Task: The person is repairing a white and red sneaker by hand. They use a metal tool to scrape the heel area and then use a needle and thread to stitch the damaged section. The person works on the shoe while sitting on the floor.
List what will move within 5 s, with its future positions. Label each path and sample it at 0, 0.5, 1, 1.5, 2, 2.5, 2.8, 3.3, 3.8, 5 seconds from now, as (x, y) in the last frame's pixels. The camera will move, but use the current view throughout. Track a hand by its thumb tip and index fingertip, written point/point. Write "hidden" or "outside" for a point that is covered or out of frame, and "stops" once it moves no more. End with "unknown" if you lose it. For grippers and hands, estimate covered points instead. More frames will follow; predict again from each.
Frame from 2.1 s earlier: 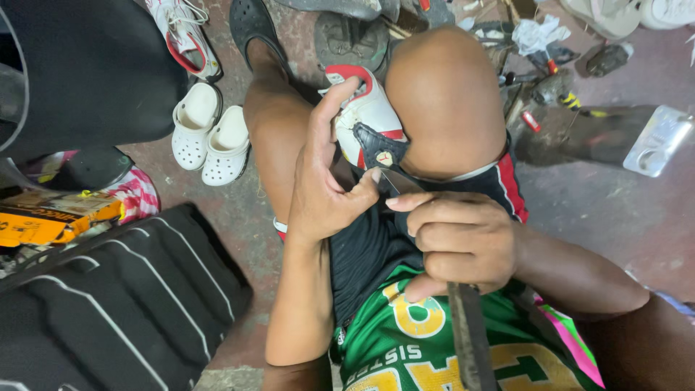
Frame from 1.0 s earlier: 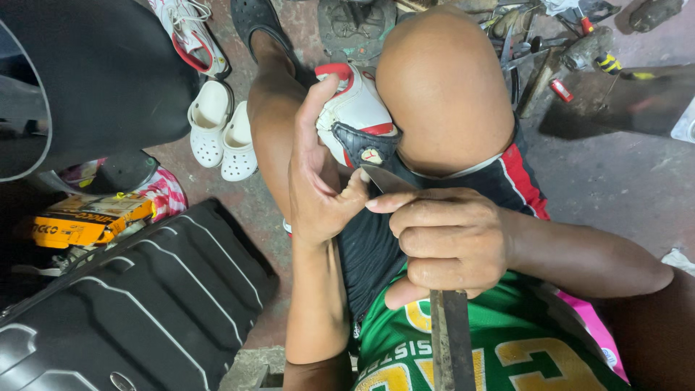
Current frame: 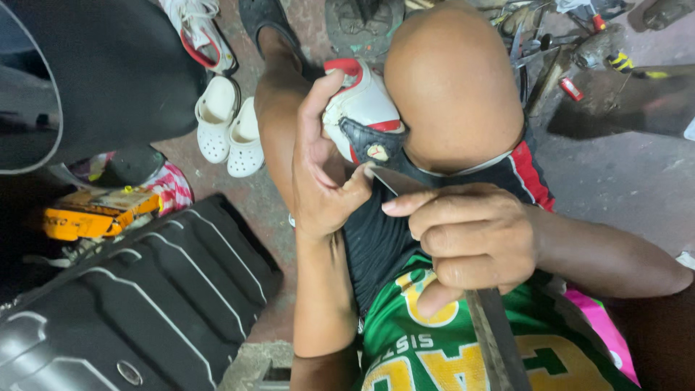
long curved metal knife: (469, 267) (451, 271) (444, 270) (447, 270) (446, 271) (447, 272) (446, 273) (452, 271) stops
right hand: (421, 317)/(453, 264) (402, 306)/(440, 262) (390, 297)/(432, 261) (390, 299)/(432, 265) (389, 298)/(432, 265) (389, 302)/(434, 268) (389, 302)/(434, 267) (399, 308)/(442, 266) (395, 307)/(438, 259) (402, 308)/(436, 260)

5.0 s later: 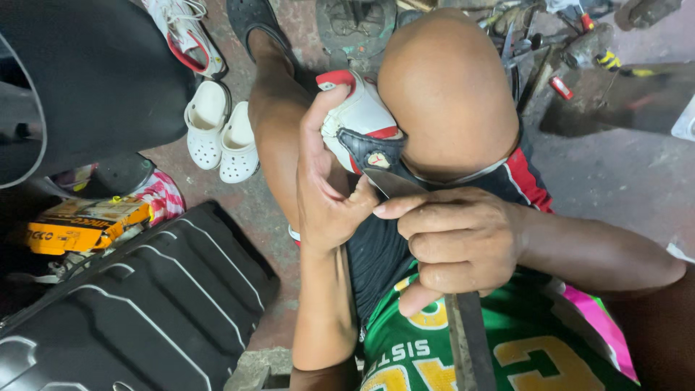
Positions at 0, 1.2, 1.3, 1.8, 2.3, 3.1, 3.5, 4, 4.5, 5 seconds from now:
white and red sneaker with black heel: (363, 122) (355, 119) (357, 117) (351, 115) (350, 116) (352, 122) (355, 119) (359, 118) (357, 115) (352, 122)
long curved metal knife: (453, 272) (457, 268) (459, 268) (445, 260) (451, 258) (520, 193) (458, 263) (449, 266) (456, 266) (506, 223)
left hand: (377, 178)/(339, 101) (366, 171)/(334, 95) (367, 171)/(333, 95) (364, 165)/(327, 91) (366, 165)/(327, 91) (364, 172)/(326, 95) (369, 171)/(333, 98) (382, 165)/(340, 101) (378, 164)/(335, 98) (373, 168)/(331, 103)
right hand: (402, 315)/(436, 267) (410, 305)/(447, 257) (409, 304)/(445, 258) (393, 299)/(429, 250) (401, 301)/(440, 250) (467, 221)/(464, 211) (408, 299)/(450, 255) (391, 298)/(431, 258) (399, 292)/(441, 257) (446, 241)/(460, 229)

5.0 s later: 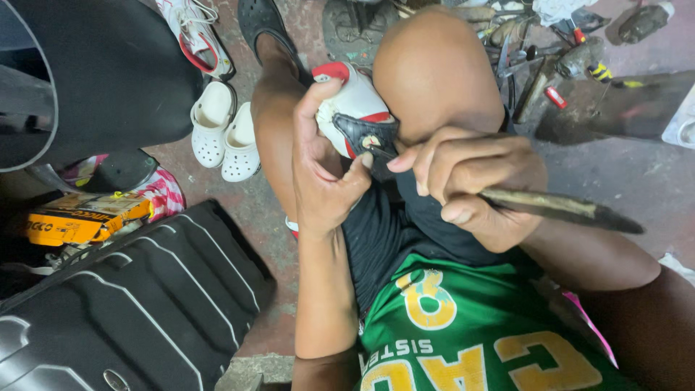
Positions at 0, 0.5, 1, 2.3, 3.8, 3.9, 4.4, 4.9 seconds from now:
white and red sneaker with black heel: (354, 111) (332, 129) (329, 151) (320, 149) (327, 126) (328, 119) (341, 114) (343, 110)
long curved metal knife: (500, 198) (524, 249) (405, 199) (385, 209) (547, 221) (569, 235) (564, 196) (642, 123)
left hand: (374, 156)/(335, 91) (341, 175)/(291, 106) (345, 199)/(283, 146) (317, 227)/(307, 215) (366, 174)/(270, 114) (367, 171)/(275, 108) (374, 161)/(284, 85) (372, 162)/(296, 84)
right hand: (443, 211)/(456, 209) (450, 247)/(483, 230) (358, 203)/(403, 181) (344, 197)/(384, 186) (508, 231)/(496, 212) (548, 250)/(521, 230) (554, 215)/(517, 218) outside/(680, 123)

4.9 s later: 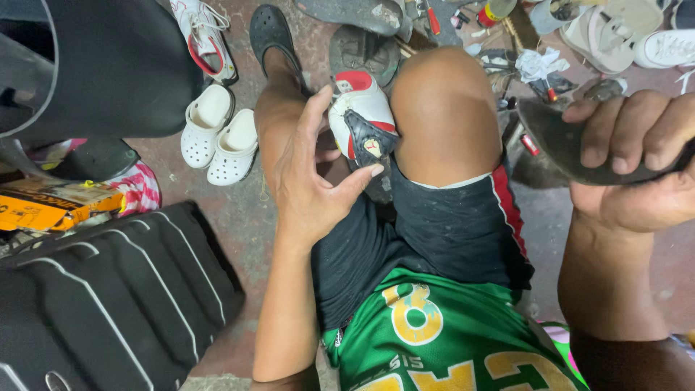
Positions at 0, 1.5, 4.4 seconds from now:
white and red sneaker with black heel: (362, 119) (323, 112) (333, 85)
long curved metal knife: (608, 163) (521, 129) (501, 103)
left hand: (379, 171)/(324, 90) (343, 160)/(273, 104) (358, 129)/(292, 72)
right hand: outside/(637, 166) (526, 115)/(513, 118) outside

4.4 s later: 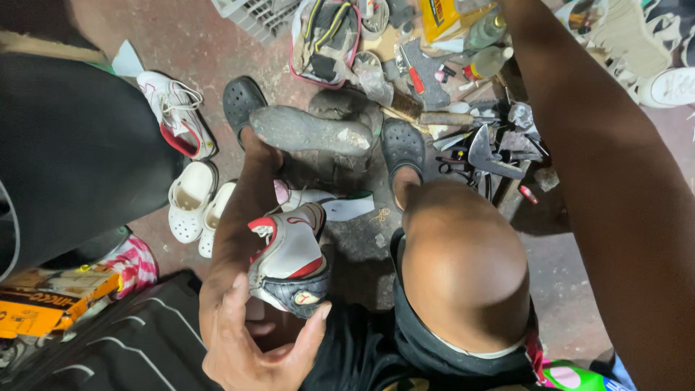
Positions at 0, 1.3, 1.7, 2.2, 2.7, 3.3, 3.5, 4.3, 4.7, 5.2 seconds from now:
white and red sneaker with black heel: (290, 261) (346, 299) (343, 290) (338, 294) (340, 294) (342, 290) (342, 283) (336, 288) (338, 281) (335, 288)
small thin needle tool: hidden (384, 333) (371, 309) (391, 289) (382, 306) (374, 311) (376, 309) (370, 305) (371, 305) (368, 310)
left hand: (324, 296)/(238, 278) (378, 324)/(304, 288) (374, 319)/(305, 282) (371, 323)/(298, 283) (373, 324)/(294, 281) (378, 324)/(294, 281) (380, 323)/(295, 274) (375, 320)/(291, 283) (375, 317)/(295, 279) (376, 317)/(289, 289)
right hand: (483, 6)/outside (401, 338)/(401, 335) (384, 314)/(384, 307) (400, 299)/(407, 282) (392, 312)/(400, 307) (379, 317)/(385, 316) (385, 318)/(392, 316) (375, 314)/(384, 314) (374, 312)/(381, 311) (371, 315)/(381, 317)

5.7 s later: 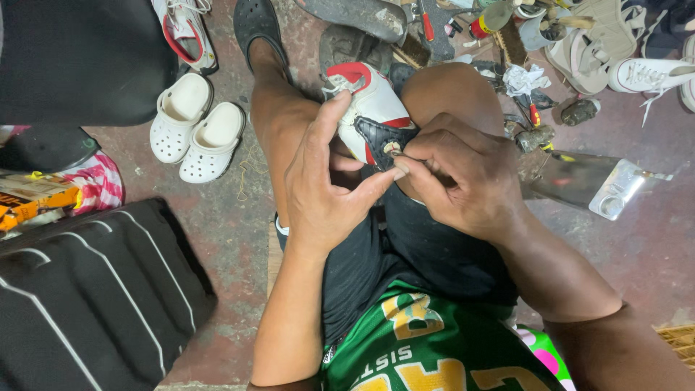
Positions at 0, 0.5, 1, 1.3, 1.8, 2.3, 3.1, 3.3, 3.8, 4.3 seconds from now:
right hand: (399, 157)/(413, 151) (401, 168)/(410, 154) (411, 166)/(415, 154) (411, 169)/(414, 152) (413, 165)/(416, 148) (404, 155)/(415, 148) (400, 154)/(413, 147) (399, 155)/(412, 148) (400, 160)/(411, 155) (404, 174)/(411, 160)

